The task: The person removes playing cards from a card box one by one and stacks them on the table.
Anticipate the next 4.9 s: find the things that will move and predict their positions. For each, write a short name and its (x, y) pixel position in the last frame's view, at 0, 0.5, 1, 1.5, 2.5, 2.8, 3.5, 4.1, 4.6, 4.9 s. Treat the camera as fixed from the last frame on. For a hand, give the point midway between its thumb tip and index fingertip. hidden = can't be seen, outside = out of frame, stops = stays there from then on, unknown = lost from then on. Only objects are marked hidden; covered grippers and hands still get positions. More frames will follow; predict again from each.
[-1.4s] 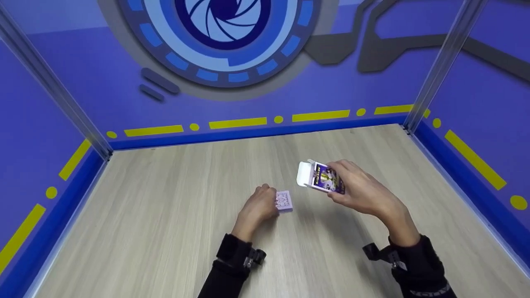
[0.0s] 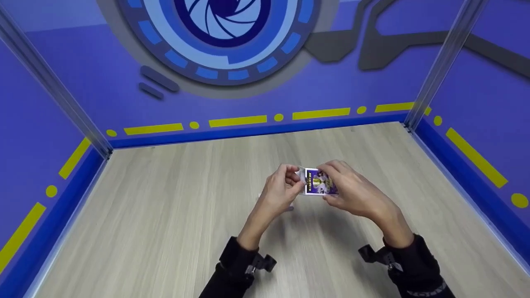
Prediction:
playing card with pink patterned back: hidden hidden (297, 180) (294, 180) (275, 175) (273, 179) (278, 189) (279, 196) stops
left hand: (303, 179) (301, 179) (294, 177) (298, 184) (275, 179) (273, 182) (279, 194) (280, 199) (280, 206) (278, 206)

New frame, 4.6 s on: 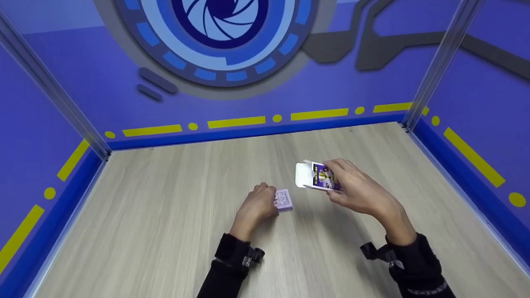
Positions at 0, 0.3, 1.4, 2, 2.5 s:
purple card box with white flap: (325, 177) (326, 177) (335, 180) (329, 194) (327, 199)
left hand: (278, 207) (276, 207) (268, 190) (261, 191) (255, 198)
right hand: (328, 181) (328, 181) (340, 185) (337, 197) (335, 202)

